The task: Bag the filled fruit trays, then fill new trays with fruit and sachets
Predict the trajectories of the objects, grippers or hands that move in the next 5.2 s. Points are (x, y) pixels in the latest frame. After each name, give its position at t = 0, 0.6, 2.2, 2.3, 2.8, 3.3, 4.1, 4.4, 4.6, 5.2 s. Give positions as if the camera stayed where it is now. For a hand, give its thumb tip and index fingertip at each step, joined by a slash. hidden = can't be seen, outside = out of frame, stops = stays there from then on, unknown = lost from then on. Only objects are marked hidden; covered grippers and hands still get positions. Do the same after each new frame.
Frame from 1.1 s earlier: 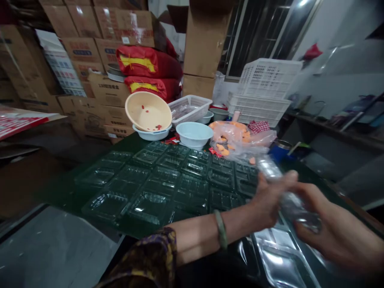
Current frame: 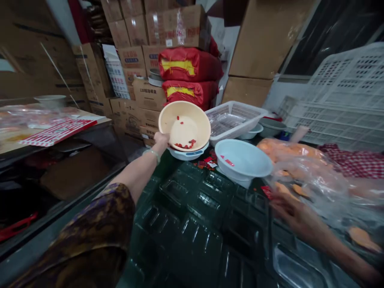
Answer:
beige plastic basin: (185, 126) (262, 142) (254, 148) stops
handful of red dried fruit: hidden (188, 140) (197, 158) (196, 168) (181, 246) (78, 222) (34, 238) (25, 245) (23, 247) (1, 274)
left hand: (169, 132)/(166, 133) (227, 143)/(228, 144) unknown
right hand: (266, 196)/(265, 193) (203, 188)/(203, 189) (207, 151)/(199, 150) (203, 162)/(200, 160) unknown

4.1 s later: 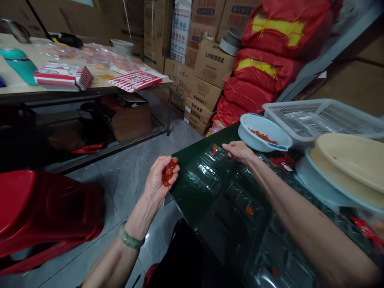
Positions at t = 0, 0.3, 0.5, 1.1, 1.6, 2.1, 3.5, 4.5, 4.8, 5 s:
handful of red dried fruit: (169, 172) (167, 175) (165, 176) (154, 190) (154, 199) (183, 220) (199, 231) (204, 232) (196, 228) (193, 228)
left hand: (172, 158)/(166, 161) (171, 160)/(165, 164) (169, 163)/(164, 166) (155, 175)/(154, 178) (156, 181)/(159, 183) (185, 198)/(181, 203) (197, 203)/(197, 204) (203, 203)/(202, 206) (196, 199)/(197, 205) (192, 199)/(194, 204)
right hand: (221, 145)/(227, 151) (222, 151)/(229, 154) (229, 154)/(230, 150) (226, 152)/(225, 156) (216, 154)/(218, 160) (236, 188)/(243, 190) (241, 187)/(254, 194) (265, 192)/(268, 188) (276, 192)/(274, 191) (259, 200)/(257, 204)

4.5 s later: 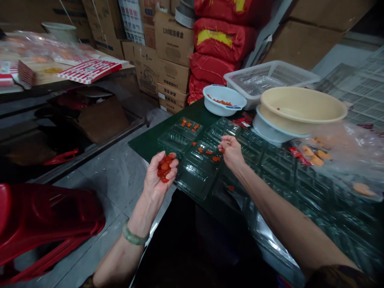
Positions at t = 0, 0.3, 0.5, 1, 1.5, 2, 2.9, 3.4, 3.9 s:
handful of red dried fruit: (165, 167) (159, 167) (159, 168) (153, 169) (155, 169) (153, 164) (159, 154) (162, 153) (164, 150)
left hand: (166, 153)/(166, 156) (160, 152)/(162, 156) (157, 154)/(160, 157) (154, 154)/(155, 157) (155, 155)/(155, 156) (154, 153)/(153, 154) (160, 145)/(160, 145) (161, 144)/(163, 145) (163, 140)/(164, 142)
right hand: (222, 142)/(224, 139) (226, 139)/(227, 139) (216, 148)/(216, 151) (220, 151)/(227, 154) (202, 143)/(204, 144) (201, 134)/(202, 136) (237, 110)/(236, 113) (235, 114)/(239, 111) (237, 114)/(240, 112)

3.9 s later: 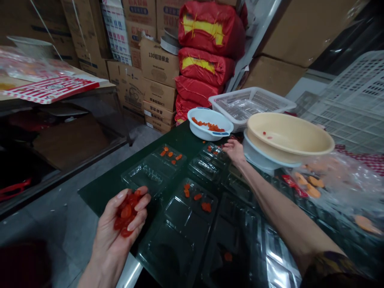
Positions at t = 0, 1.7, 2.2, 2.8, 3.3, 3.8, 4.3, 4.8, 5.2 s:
handful of red dried fruit: (127, 212) (150, 210) (162, 217) (173, 227) (171, 226) (166, 225) (183, 229) (201, 263) outside
left hand: (128, 194)/(128, 198) (152, 195)/(148, 200) (162, 200)/(162, 205) (178, 210)/(169, 215) (174, 211)/(167, 215) (171, 211)/(163, 216) (182, 202)/(183, 213) (206, 229)/(200, 237) outside
right hand: (226, 142)/(229, 139) (241, 149)/(240, 150) (245, 152)/(245, 152) (240, 156)/(241, 155) (248, 151)/(246, 154) (249, 150)/(247, 151) (249, 164)/(253, 165) (250, 166)/(247, 166) (226, 255)/(226, 286)

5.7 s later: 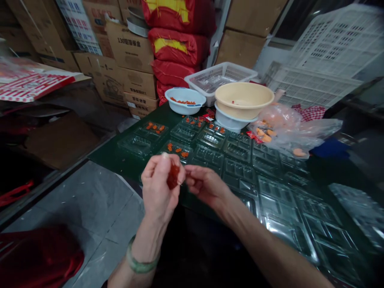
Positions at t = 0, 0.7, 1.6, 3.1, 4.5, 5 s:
handful of red dried fruit: (173, 175) (172, 171) (179, 191) (176, 181) (212, 173) (198, 157)
left hand: (170, 155)/(173, 167) (169, 158)/(174, 165) (186, 172)/(184, 185) (180, 167)/(177, 171) (220, 164)/(222, 163) (199, 142)/(200, 146)
right hand: (190, 170)/(188, 167) (211, 146)/(206, 140) (203, 177)/(201, 178) (208, 153)/(206, 156) (207, 149)/(201, 159) (229, 137)/(230, 138)

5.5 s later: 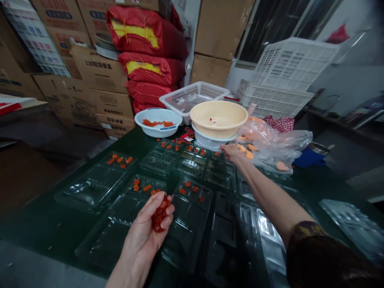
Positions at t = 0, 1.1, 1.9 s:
handful of red dried fruit: (160, 214) (196, 199) (199, 195)
left hand: (164, 196)/(164, 194) (207, 184)/(197, 184) (208, 182)/(202, 178)
right hand: (218, 146)/(218, 146) (229, 145)/(225, 147) (229, 159)/(226, 155)

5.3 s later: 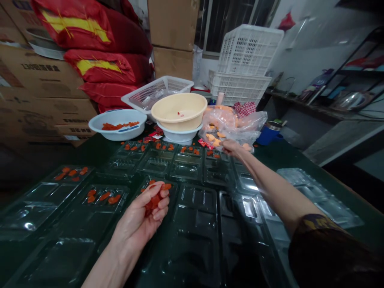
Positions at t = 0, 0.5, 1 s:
handful of red dried fruit: (154, 202) (165, 203) (166, 207)
left hand: (162, 188)/(160, 186) (175, 191)/(171, 188) (177, 196)/(175, 191)

